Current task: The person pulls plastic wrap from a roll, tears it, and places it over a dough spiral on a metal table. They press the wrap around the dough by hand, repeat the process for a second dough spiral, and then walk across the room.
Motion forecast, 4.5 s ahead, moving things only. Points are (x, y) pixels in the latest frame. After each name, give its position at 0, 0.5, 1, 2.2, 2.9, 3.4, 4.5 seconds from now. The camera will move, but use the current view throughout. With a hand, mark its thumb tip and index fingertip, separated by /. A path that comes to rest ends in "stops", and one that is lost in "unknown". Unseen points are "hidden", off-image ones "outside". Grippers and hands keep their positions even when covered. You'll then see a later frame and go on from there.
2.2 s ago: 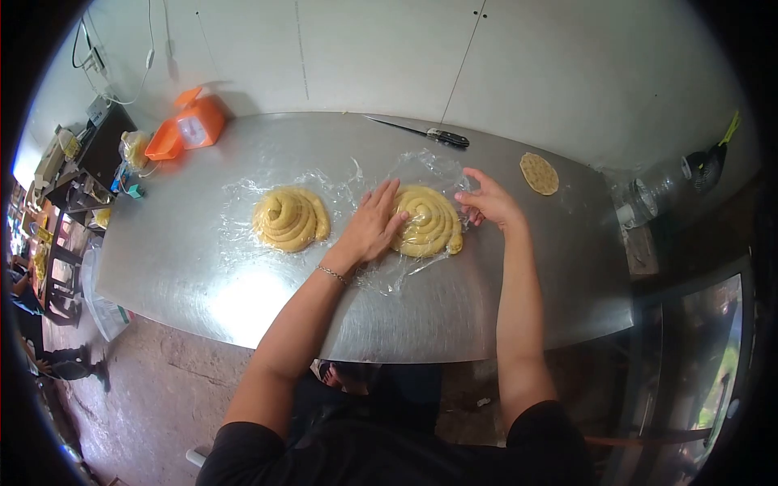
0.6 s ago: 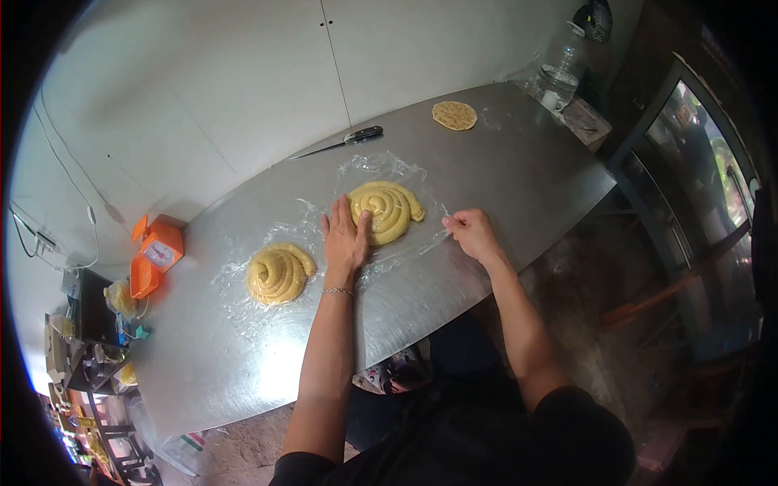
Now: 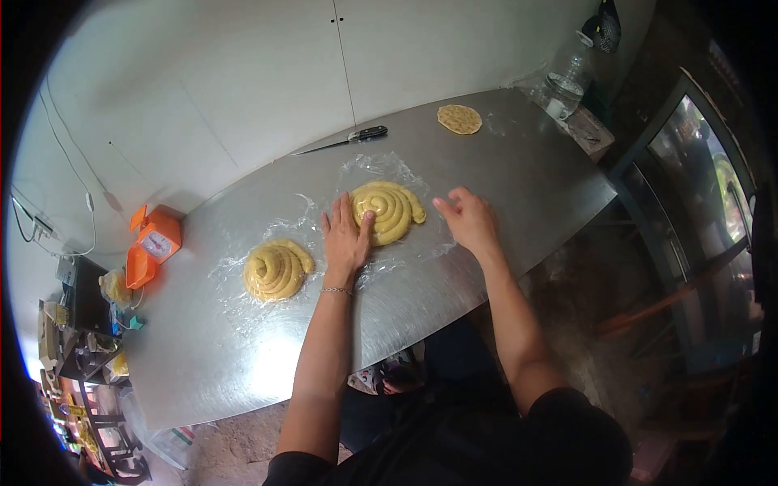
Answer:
left hand: (370, 212)/(343, 194) (372, 213)/(345, 192) (403, 260)/(355, 197) (400, 248)/(347, 178) (394, 248)/(345, 189) (388, 248)/(341, 194) (391, 249)/(345, 196)
right hand: (440, 203)/(452, 199) (419, 212)/(425, 211) (378, 194)/(379, 175) (372, 188)/(370, 152) (387, 197)/(380, 177) (393, 177)/(384, 177) (391, 175)/(388, 157)

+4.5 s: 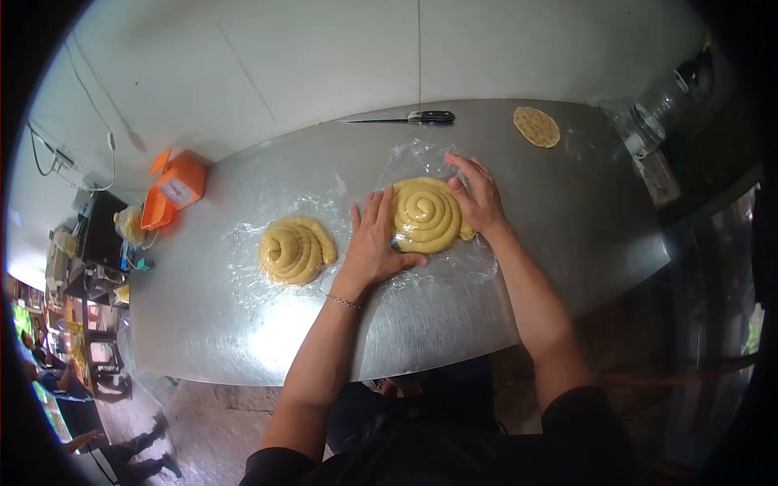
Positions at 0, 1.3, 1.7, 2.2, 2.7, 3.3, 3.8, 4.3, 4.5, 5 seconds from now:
right hand: (448, 180)/(449, 155) (436, 197)/(434, 171) (418, 221)/(423, 177) (424, 213)/(425, 181) (427, 205)/(422, 178) (432, 198)/(425, 176) (429, 192)/(422, 176) (431, 185)/(423, 173) stops

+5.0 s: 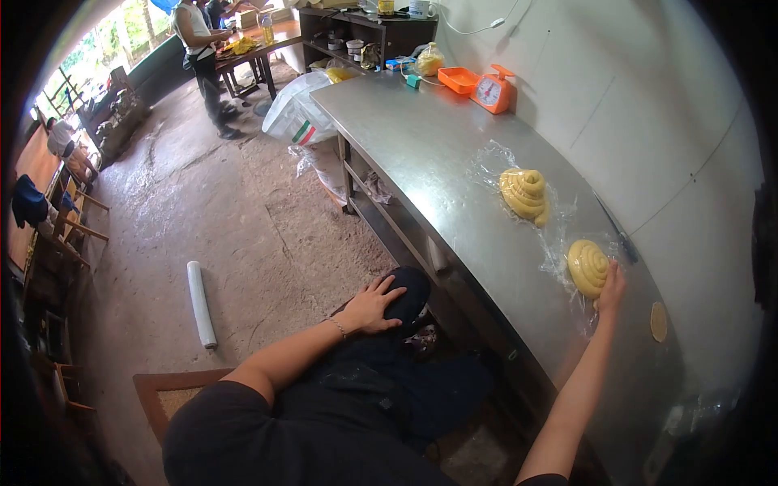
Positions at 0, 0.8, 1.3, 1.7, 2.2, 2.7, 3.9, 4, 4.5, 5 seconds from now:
left hand: (399, 323)/(404, 288) (413, 311)/(417, 273) (386, 292)/(380, 253) (391, 293)/(386, 255) (406, 284)/(407, 275) (576, 292)/(593, 270) (573, 293)/(600, 241) (573, 293)/(600, 241) (583, 297)/(607, 242) (599, 263)/(601, 244)
right hand: (617, 261)/(608, 258) (614, 265)/(610, 261) (620, 265)/(610, 260) (619, 264)/(608, 261) (621, 259)/(621, 258) (615, 259)/(617, 258) (633, 268)/(625, 270) (629, 264)/(625, 265) (612, 259)/(614, 255) (607, 259)/(608, 253)

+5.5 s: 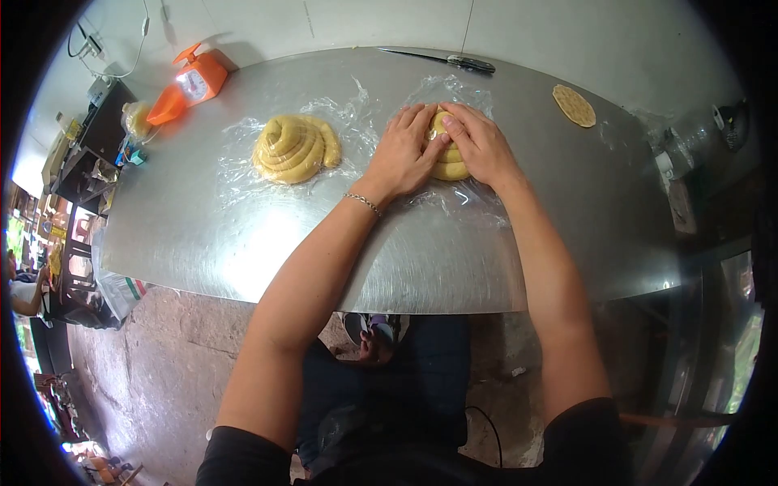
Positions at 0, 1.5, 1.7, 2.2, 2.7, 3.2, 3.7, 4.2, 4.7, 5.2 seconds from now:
left hand: (446, 136)/(435, 107) (389, 102)/(378, 93) (383, 104)/(379, 99) (435, 126)/(419, 90) (451, 190)/(429, 103) (451, 189)/(421, 101) (449, 187)/(422, 102) stops

